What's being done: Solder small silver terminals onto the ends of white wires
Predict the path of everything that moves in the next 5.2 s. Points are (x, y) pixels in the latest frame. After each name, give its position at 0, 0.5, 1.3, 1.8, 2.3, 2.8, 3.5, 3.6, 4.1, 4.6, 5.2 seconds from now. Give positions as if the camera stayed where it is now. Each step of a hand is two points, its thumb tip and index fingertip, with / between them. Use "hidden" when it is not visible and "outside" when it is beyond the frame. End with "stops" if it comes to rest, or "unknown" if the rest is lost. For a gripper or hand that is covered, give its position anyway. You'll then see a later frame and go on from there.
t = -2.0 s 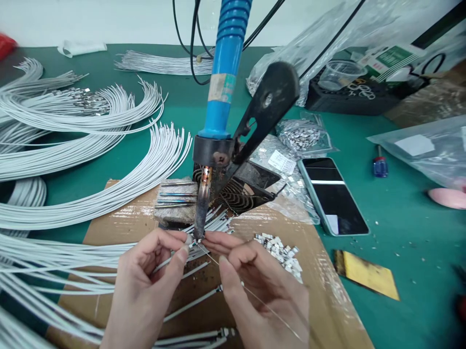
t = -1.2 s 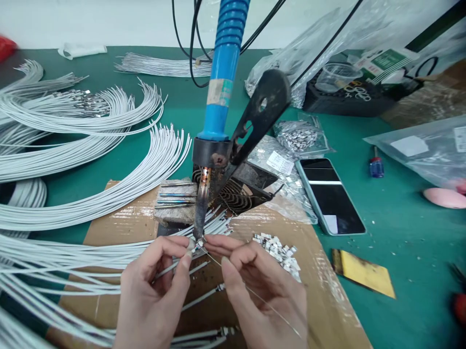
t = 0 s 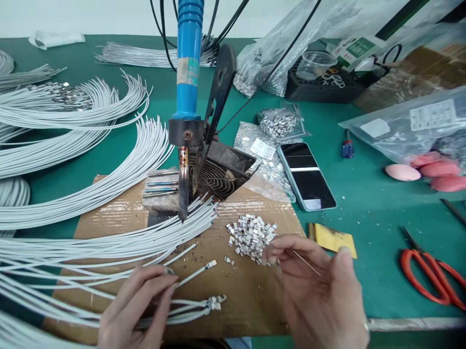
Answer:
thin solder wire: (304, 260) (276, 332) (245, 299) (238, 291) (238, 289) (234, 284) (261, 291) (268, 291) (244, 300) (264, 290) (246, 316)
white wire: hidden (153, 264) (156, 288) (158, 288) (160, 286) (159, 285) (157, 291) (157, 291) (158, 293) (153, 288) (157, 295)
small silver terminal: (229, 261) (228, 263) (184, 274) (186, 279) (188, 282) (187, 279) (208, 263) (218, 259) (190, 286) (210, 263) (189, 280)
right hand: (332, 240)/(275, 248) (230, 262)/(226, 263) (189, 268)/(179, 265) (186, 275)/(180, 273) (185, 274)/(183, 280) (187, 268)/(184, 274) (212, 257)/(199, 258) (219, 250)/(209, 251) (189, 272)/(178, 280) (214, 252)/(209, 252) (200, 270)/(189, 275)

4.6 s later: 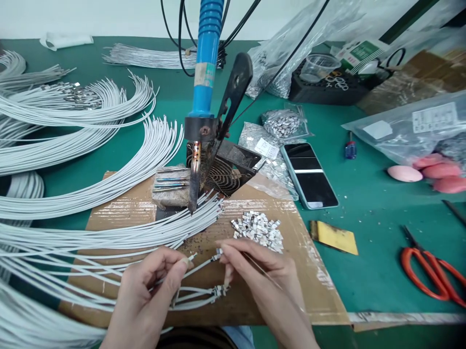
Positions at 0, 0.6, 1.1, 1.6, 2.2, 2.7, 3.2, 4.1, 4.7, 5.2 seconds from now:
thin solder wire: (271, 278) (254, 301) hidden hidden hidden hidden hidden (249, 295) (234, 295) (253, 285)
red-handled scissors: (425, 265) (425, 265) (404, 277) (387, 286) (224, 320) (338, 283) (441, 250) stops
white wire: (165, 275) (169, 281) (167, 285) (165, 289) (163, 296) (161, 293) (163, 286) (164, 295) (167, 288) (166, 282)
small silver terminal: (219, 252) (200, 266) hidden hidden hidden hidden hidden hidden hidden hidden
left hand: (187, 258)/(189, 277) (192, 261)/(189, 290) unknown
right hand: (222, 244)/(217, 243) (209, 259)/(199, 264) (402, 246)/(392, 251) (334, 265)/(336, 270) (228, 295)/(240, 310) unknown

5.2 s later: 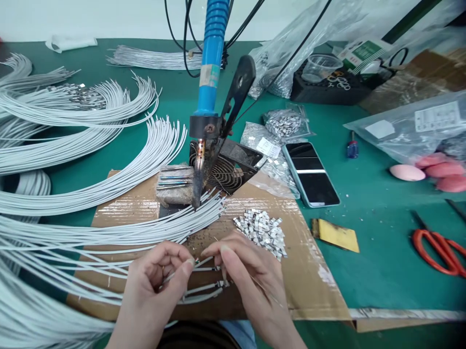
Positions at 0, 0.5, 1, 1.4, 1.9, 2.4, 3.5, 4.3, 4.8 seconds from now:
thin solder wire: (255, 278) (264, 284) (272, 290) (278, 293) (273, 281) (244, 274) (255, 275) (255, 285) (243, 263)
white wire: (170, 276) (174, 274) (171, 269) (169, 266) (172, 267) (174, 268) (176, 266) (177, 265) (176, 251)
small silver terminal: hidden hidden (235, 243) (231, 242) (217, 251) (200, 262) (205, 255) (204, 254) (203, 239)
left hand: (201, 261)/(192, 266) (200, 263)/(194, 266) (189, 252)/(189, 260) (187, 247)/(187, 255) (201, 257)/(192, 259) (194, 255)/(191, 262) (203, 259)/(194, 263) (205, 259)/(196, 263) (199, 239)/(193, 247)
right hand: (219, 248)/(203, 263) (215, 250)/(214, 272) (271, 236)/(237, 242) (236, 241)/(233, 241) (219, 247)/(217, 250) (203, 252)/(196, 258) (209, 247)/(204, 242) (211, 250)/(202, 245) (241, 237)/(234, 254)

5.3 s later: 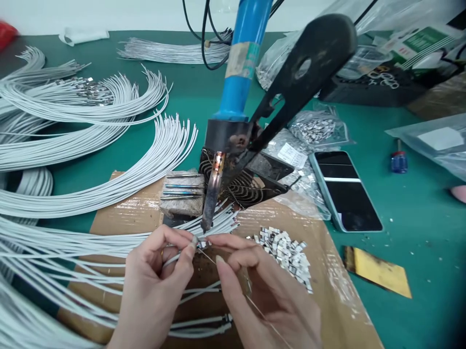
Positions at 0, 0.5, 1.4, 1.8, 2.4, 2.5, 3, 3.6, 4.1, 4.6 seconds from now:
thin solder wire: (249, 300) (247, 292) (250, 293) (253, 288) stops
white wire: (171, 260) (173, 254) (174, 252) (174, 248) stops
small silver terminal: (202, 244) (203, 239) (204, 235) (204, 233) stops
left hand: (190, 243)/(190, 256) (194, 236)/(196, 250) (195, 237)/(194, 248) (200, 233)/(198, 241) (197, 232)/(197, 243) (197, 230)/(196, 241) (197, 231)/(197, 241) (195, 233)/(196, 241) (195, 231)/(196, 239) (192, 230)/(194, 240)
right hand: (223, 257)/(226, 284) (222, 250)/(225, 276) (223, 248)/(225, 273) (222, 243)/(225, 267) (225, 244)/(227, 267) (224, 244)/(226, 267) (223, 246)/(226, 267) (221, 246)/(224, 267) (221, 244)/(225, 269) (221, 246)/(224, 271)

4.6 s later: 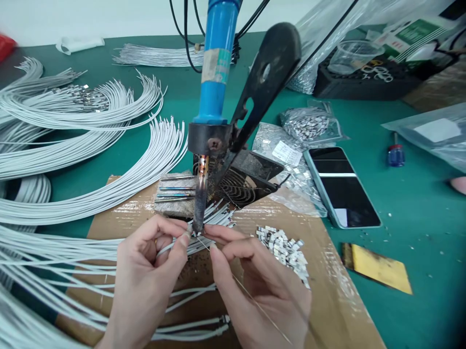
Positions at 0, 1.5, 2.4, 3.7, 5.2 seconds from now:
thin solder wire: (245, 290) (247, 291) (247, 292) (249, 300) (355, 300)
white wire: (166, 248) (167, 249) (167, 251) (166, 252) (193, 298)
small silver terminal: (197, 233) (199, 235) (199, 236) (198, 238) (225, 285)
left hand: (186, 232)/(187, 242) (187, 235)/(188, 245) (189, 237)/(189, 246) (188, 240)/(190, 247) (156, 281)/(164, 277)
right hand: (214, 247)/(217, 272) (213, 244)/(214, 267) (213, 245)/(212, 264) (212, 245)/(210, 259) (392, 288)/(321, 272)

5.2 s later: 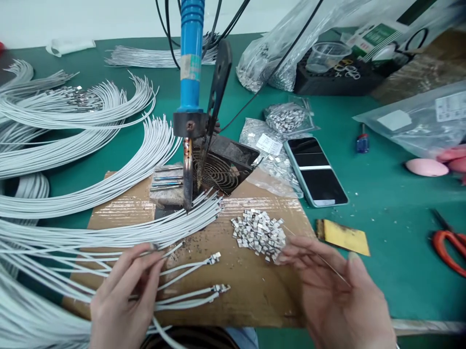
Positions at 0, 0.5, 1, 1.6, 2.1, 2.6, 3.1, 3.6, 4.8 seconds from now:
thin solder wire: (319, 258) hidden hidden hidden (305, 331) (314, 322) (251, 298) (245, 288) (227, 300)
white wire: (151, 260) (152, 258) (160, 267) (164, 291) (168, 275) (164, 273) (162, 274) (163, 274) (162, 278)
small silver terminal: hidden hidden hidden hidden (245, 241) (246, 245) (194, 264) (191, 270) (187, 270)
left hand: (154, 261)/(161, 257) (157, 256)/(160, 251) (150, 264)/(158, 265) (176, 279)/(185, 282) (190, 257)/(190, 265) (187, 248)/(188, 246) (191, 256)/(185, 277) (188, 261)/(182, 278) (187, 252)/(182, 269)
right hand: (345, 245)/(294, 241) (296, 258)/(261, 258) (188, 290)/(177, 288) (200, 297)/(187, 290) (246, 243)/(247, 245) (256, 248)/(251, 249) (197, 263)/(186, 260) (192, 263)/(184, 264) (190, 261)/(183, 271)

